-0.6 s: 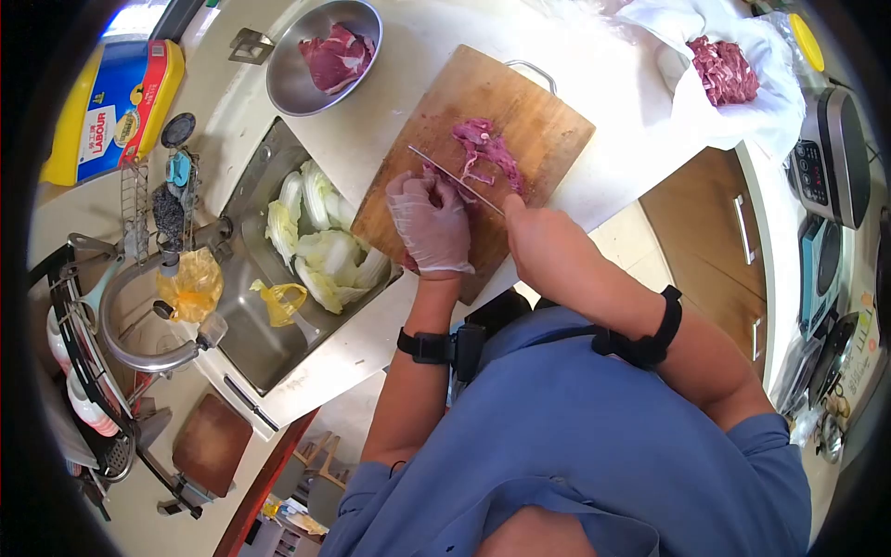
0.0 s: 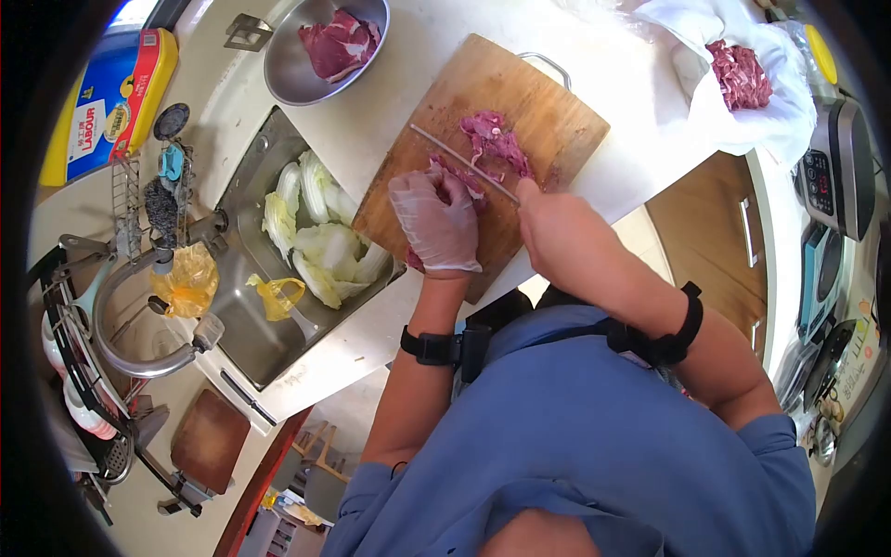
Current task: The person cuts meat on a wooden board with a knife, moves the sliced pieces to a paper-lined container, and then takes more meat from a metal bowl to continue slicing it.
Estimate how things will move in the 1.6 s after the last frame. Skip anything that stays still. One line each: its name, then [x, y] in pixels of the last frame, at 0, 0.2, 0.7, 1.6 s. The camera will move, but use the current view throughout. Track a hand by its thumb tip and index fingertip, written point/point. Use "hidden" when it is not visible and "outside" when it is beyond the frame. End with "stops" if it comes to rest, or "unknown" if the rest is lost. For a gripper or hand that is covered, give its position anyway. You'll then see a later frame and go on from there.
kitchen cleaver: [466, 164] [464, 184] [467, 187] [501, 127]
small pile of sliced meat strips: [494, 143] [494, 143] [494, 143] [510, 120]
right hand: [537, 224]/[536, 210] [538, 244]/[538, 231] [524, 243]/[527, 231] [548, 182]/[558, 176]

